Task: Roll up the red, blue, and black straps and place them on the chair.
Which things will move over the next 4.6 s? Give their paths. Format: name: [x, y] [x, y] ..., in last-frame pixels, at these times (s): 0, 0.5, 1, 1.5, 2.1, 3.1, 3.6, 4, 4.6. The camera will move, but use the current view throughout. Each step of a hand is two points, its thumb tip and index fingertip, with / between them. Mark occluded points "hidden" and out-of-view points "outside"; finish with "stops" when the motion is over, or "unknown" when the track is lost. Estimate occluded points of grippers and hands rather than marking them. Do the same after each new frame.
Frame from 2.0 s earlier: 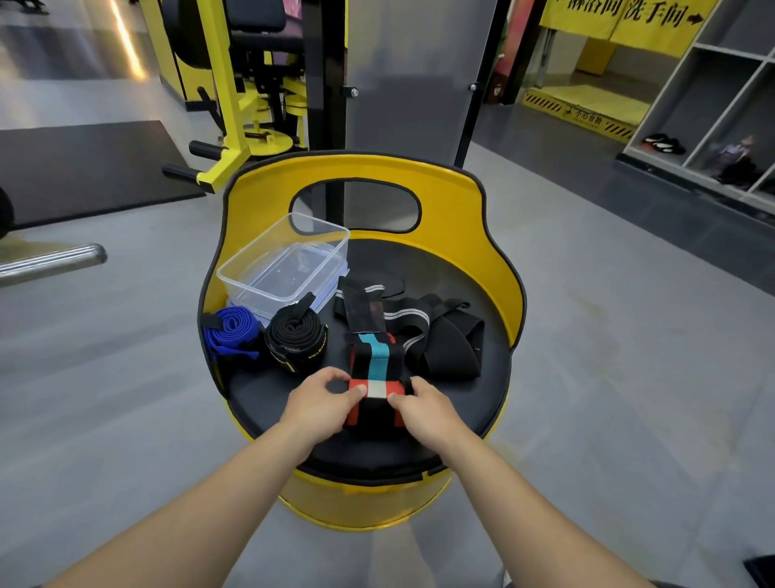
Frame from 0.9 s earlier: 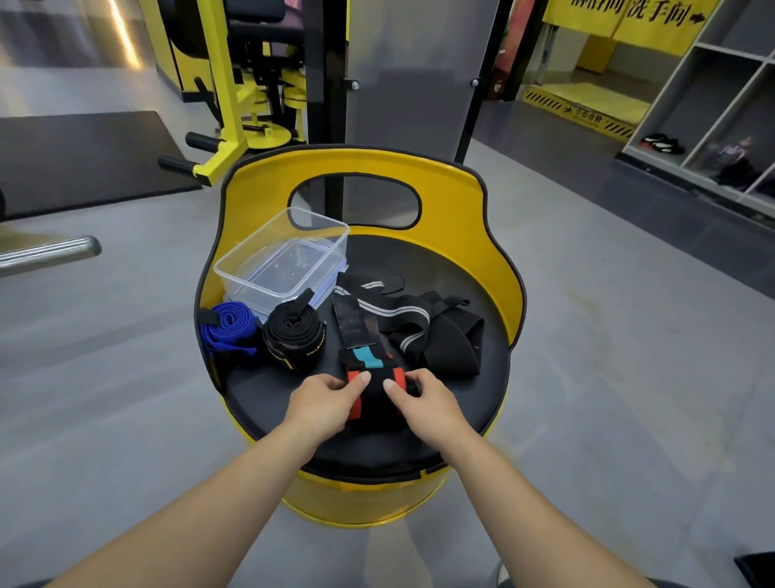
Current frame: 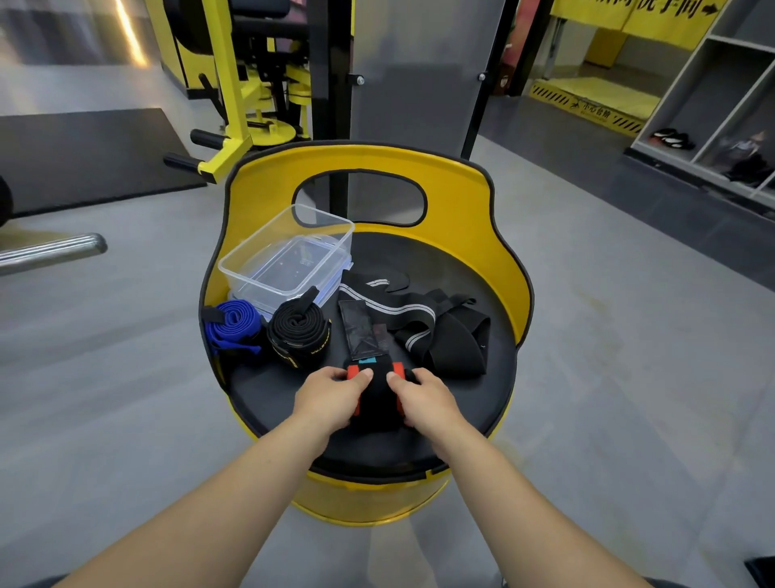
red, black and teal strap roll: [375, 383] [389, 352] [406, 329] [416, 365] [402, 347] [375, 286] [377, 285] [406, 312] [400, 299]
left hand: [371, 366]/[356, 374] [384, 343]/[385, 335] [396, 338]/[395, 305] [410, 374]/[408, 338] [396, 344]/[373, 306] [346, 293]/[352, 289] [353, 291]/[361, 295] [387, 310]/[395, 277] [388, 287]/[395, 277]
right hand: [389, 370]/[394, 382] [402, 346]/[405, 337] [420, 311]/[425, 294] [433, 273]/[430, 282] [435, 256]/[429, 257] [387, 308]/[396, 325] [392, 306]/[388, 317] [411, 280]/[390, 303] [404, 297]/[393, 295]

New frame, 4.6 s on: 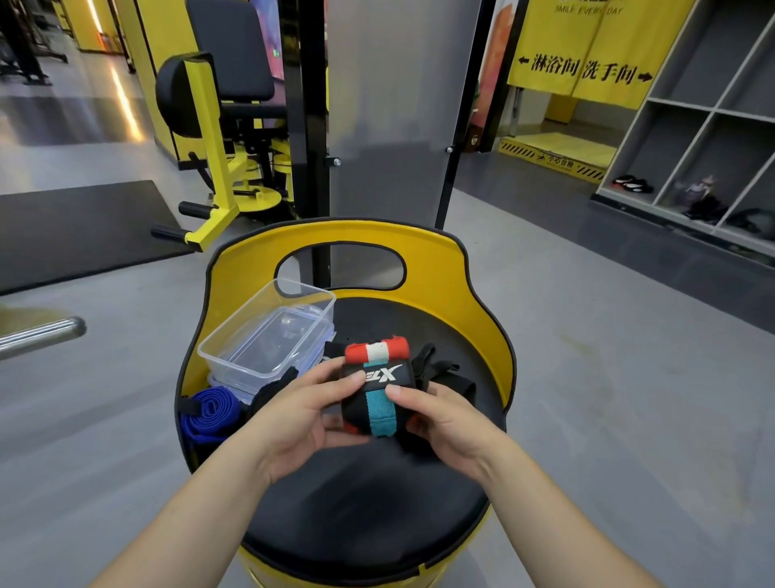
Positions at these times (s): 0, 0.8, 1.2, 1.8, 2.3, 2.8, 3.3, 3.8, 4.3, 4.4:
red, black and teal strap roll: [378, 388] [385, 431] [356, 399] [365, 386] [373, 384] [374, 371] [382, 381] [375, 446] stops
left hand: [364, 378]/[372, 362] [383, 426]/[380, 399] [338, 389]/[346, 372] [347, 379]/[353, 379] [379, 394]/[365, 360] [374, 382]/[368, 360] [374, 411]/[367, 370] [375, 484]/[363, 445] [375, 479]/[360, 431] [377, 484]/[361, 436]
right hand: [380, 389]/[371, 382] [406, 360]/[407, 361] [385, 394]/[374, 385] [377, 398]/[372, 375] [387, 382]/[383, 361] [384, 376]/[417, 340] [383, 410]/[401, 379] [367, 483]/[385, 439] [373, 479]/[380, 438] [373, 481]/[382, 439]

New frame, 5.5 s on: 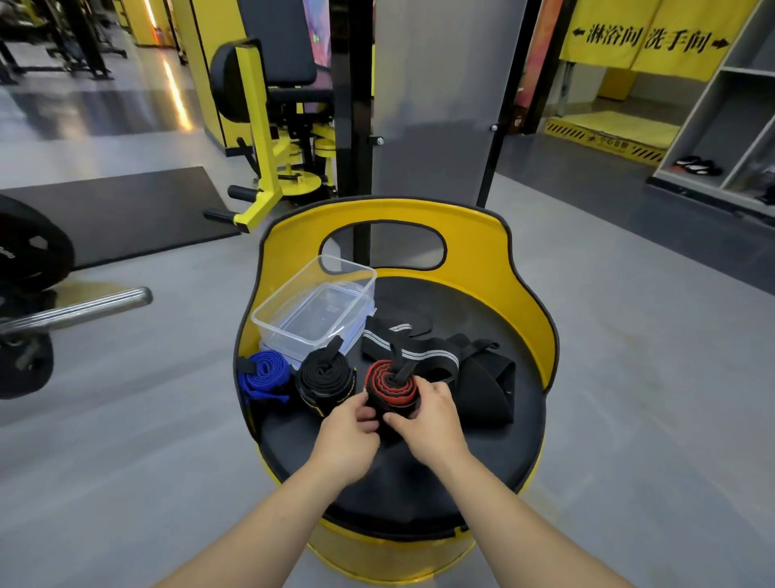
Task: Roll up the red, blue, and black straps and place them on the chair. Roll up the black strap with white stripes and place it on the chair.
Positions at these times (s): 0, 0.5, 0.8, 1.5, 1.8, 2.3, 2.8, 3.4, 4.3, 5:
red, black and teal strap roll: [392, 388] [376, 359] [376, 354] [387, 378] stops
black strap with white stripes: [418, 353] [418, 353] [418, 353] [443, 341] [471, 318] [487, 299] [539, 289] hidden hidden hidden
left hand: [369, 438]/[366, 394] [370, 413]/[363, 375] [387, 393]/[391, 376] [439, 363]/[429, 344] [451, 341]/[460, 318] [446, 271]/[458, 302] [482, 292]/[482, 265] unknown
right hand: [386, 416]/[404, 381] [395, 388]/[396, 352] [406, 379]/[402, 351] [441, 357]/[452, 335] [472, 306]/[465, 312] [483, 286]/[476, 279] [513, 231]/[505, 228] unknown

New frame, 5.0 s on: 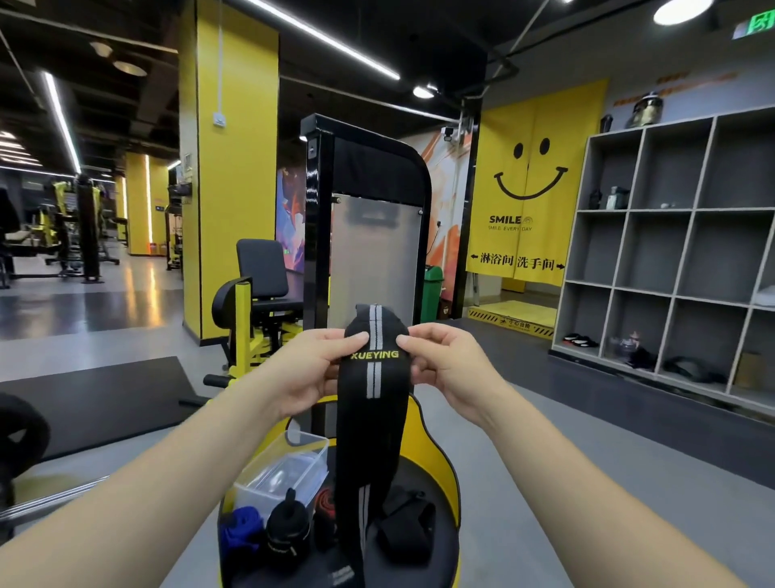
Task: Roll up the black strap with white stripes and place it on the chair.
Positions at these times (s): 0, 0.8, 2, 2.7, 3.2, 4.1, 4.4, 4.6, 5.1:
black strap with white stripes: [368, 443] [361, 545] [348, 534] [353, 535] [354, 534] [350, 524] hidden hidden hidden
plain black strap with white logo: [407, 527] [407, 527] [399, 522] [421, 552] [410, 541] [402, 522] [371, 501] [365, 489] [357, 492]
left hand: [366, 338]/[375, 347] [345, 473]/[347, 475] [333, 472]/[335, 469] [340, 475]/[344, 474] [343, 472]/[345, 468] [341, 446]/[349, 436] [351, 421]/[365, 407] [340, 411]/[362, 395] [343, 396]/[366, 389]
right hand: [401, 342]/[395, 342] [394, 462]/[391, 467] [405, 519]/[393, 519] [424, 503]/[406, 476] [393, 471]/[394, 466] [413, 440]/[415, 430] [398, 392]/[389, 391] [384, 384]/[376, 382] [386, 374]/[385, 369]

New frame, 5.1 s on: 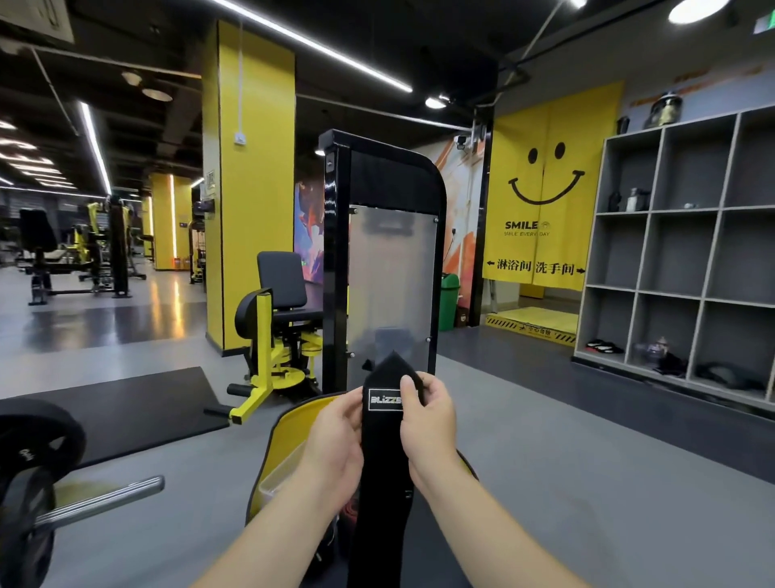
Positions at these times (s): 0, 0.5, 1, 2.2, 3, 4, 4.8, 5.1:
black strap with white stripes: hidden hidden [376, 470] [419, 484] [398, 514] [399, 523] [399, 536] [399, 534]
plain black strap with white logo: [383, 491] [399, 468] [399, 454] [443, 518] [392, 415] [386, 442] [388, 447] [388, 448]
left hand: [368, 397]/[389, 390] [384, 373]/[395, 375] [398, 380]/[413, 356] [395, 378]/[401, 382] [382, 451]/[380, 452] [389, 574]/[388, 584] outside outside
right hand: [408, 376]/[407, 372] [416, 364]/[421, 355] [403, 355]/[396, 352] [445, 370]/[438, 372] [403, 443]/[409, 444] [422, 576]/[421, 582] outside outside

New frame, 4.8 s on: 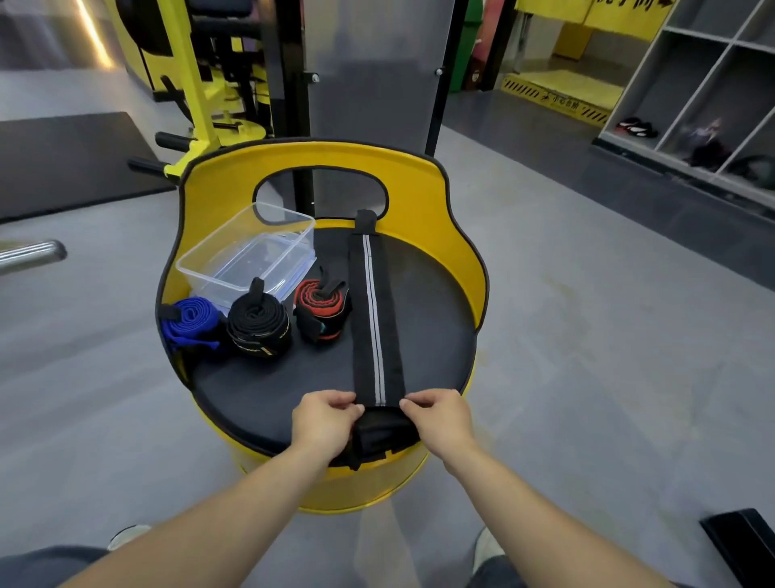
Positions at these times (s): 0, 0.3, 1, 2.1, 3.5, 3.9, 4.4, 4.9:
black strap with white stripes: [375, 330] [375, 330] [374, 321] [374, 318] [374, 312] [374, 312] [372, 317] [372, 318]
left hand: [360, 404]/[352, 394] [367, 395]/[361, 397] [368, 392]/[374, 393] [370, 389]/[370, 384] [365, 397]/[367, 381] [361, 375]/[362, 369] [360, 369]/[358, 364] [355, 392]/[346, 364]
right hand: [405, 397]/[406, 395] [404, 404]/[403, 387] [396, 398]/[391, 388] [398, 389]/[393, 384] [394, 391]/[392, 375] [393, 382]/[393, 368] [390, 380]/[393, 368] [387, 395]/[393, 373]

